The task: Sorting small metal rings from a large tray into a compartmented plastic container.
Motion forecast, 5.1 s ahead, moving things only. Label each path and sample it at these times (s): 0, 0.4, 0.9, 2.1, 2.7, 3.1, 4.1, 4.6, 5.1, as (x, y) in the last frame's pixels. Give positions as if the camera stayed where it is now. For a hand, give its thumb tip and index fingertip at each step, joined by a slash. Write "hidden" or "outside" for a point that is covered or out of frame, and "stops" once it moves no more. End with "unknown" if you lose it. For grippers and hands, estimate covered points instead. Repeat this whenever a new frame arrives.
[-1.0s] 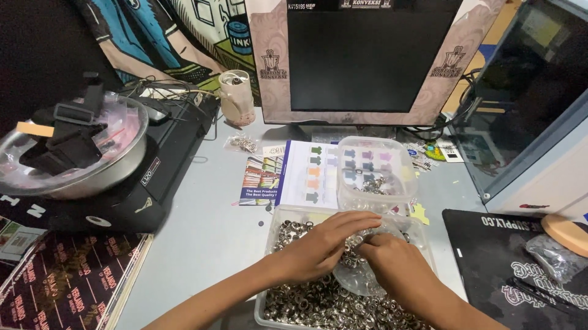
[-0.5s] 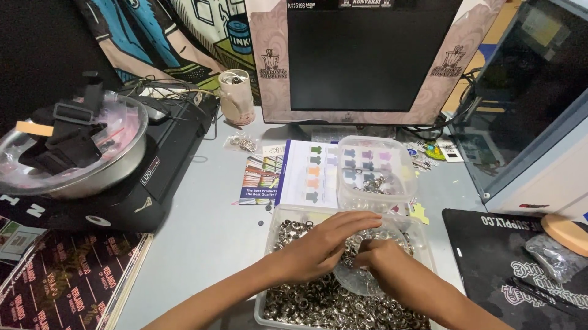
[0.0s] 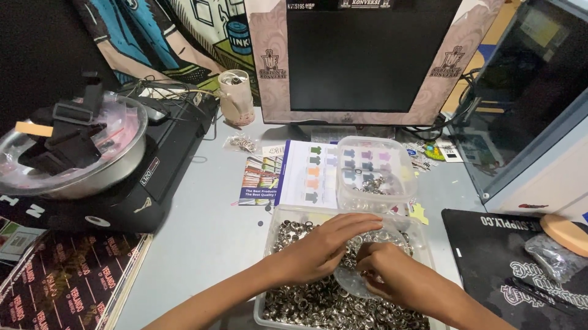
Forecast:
small round clear plastic cup of metal rings: (369, 261) (369, 262) (370, 264) (371, 262) (369, 264) (371, 263) (361, 255) (312, 175) (303, 175)
left hand: (338, 246)/(380, 227) (338, 244)/(378, 225) (341, 250)/(382, 230) (344, 251)/(381, 228) (341, 253)/(378, 226) (343, 248)/(380, 227) (333, 237)/(371, 212) (286, 183)/(313, 150) (281, 181)/(306, 154)
right hand: (362, 283)/(365, 288) (375, 263)/(364, 265) (368, 268)/(356, 270) (359, 278)/(356, 279) (379, 264)/(368, 266) (397, 197)/(383, 188) (381, 255)/(358, 241) (364, 228)/(359, 224) (347, 243)/(342, 241)

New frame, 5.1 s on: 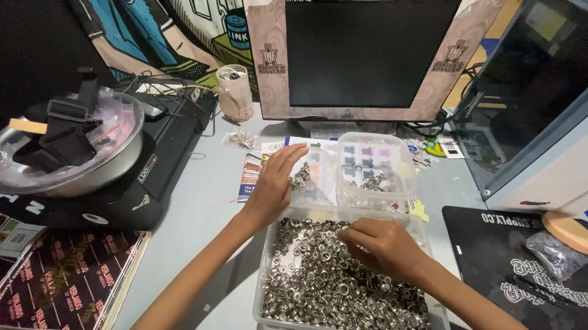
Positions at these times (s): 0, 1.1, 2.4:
small round clear plastic cup of metal rings: (302, 172) (289, 175) (286, 161)
left hand: (280, 178)/(306, 151) (262, 160)/(271, 144) (269, 169)/(277, 134)
right hand: (347, 241)/(342, 240) (340, 252)/(340, 252) (343, 257)/(341, 256)

